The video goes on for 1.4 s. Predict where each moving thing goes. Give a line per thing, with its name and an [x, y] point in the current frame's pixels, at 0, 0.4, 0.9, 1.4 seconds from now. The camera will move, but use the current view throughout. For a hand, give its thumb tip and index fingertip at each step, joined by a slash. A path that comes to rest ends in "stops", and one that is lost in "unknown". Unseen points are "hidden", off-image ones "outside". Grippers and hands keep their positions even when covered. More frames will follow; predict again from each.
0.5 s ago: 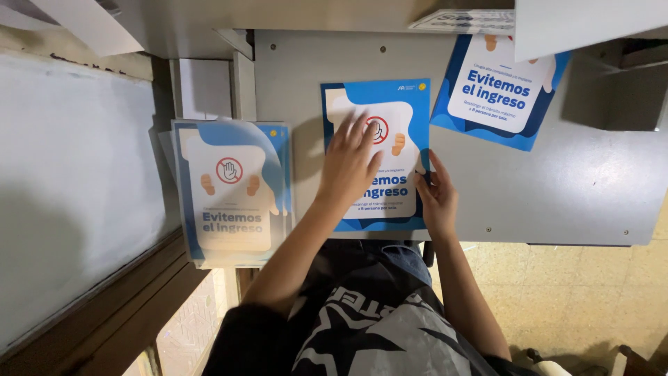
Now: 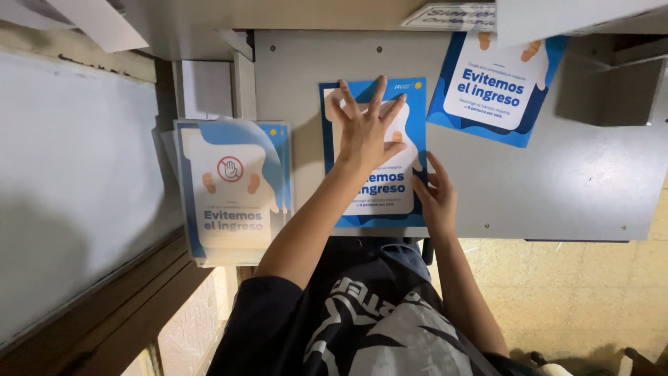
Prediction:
left hand: [402, 142]/[404, 98] [398, 160]/[400, 86] [398, 156]/[397, 89] [402, 144]/[398, 84]
right hand: [414, 179]/[427, 156] [415, 210]/[424, 200] [416, 216]/[425, 211] [391, 226]/[385, 227]

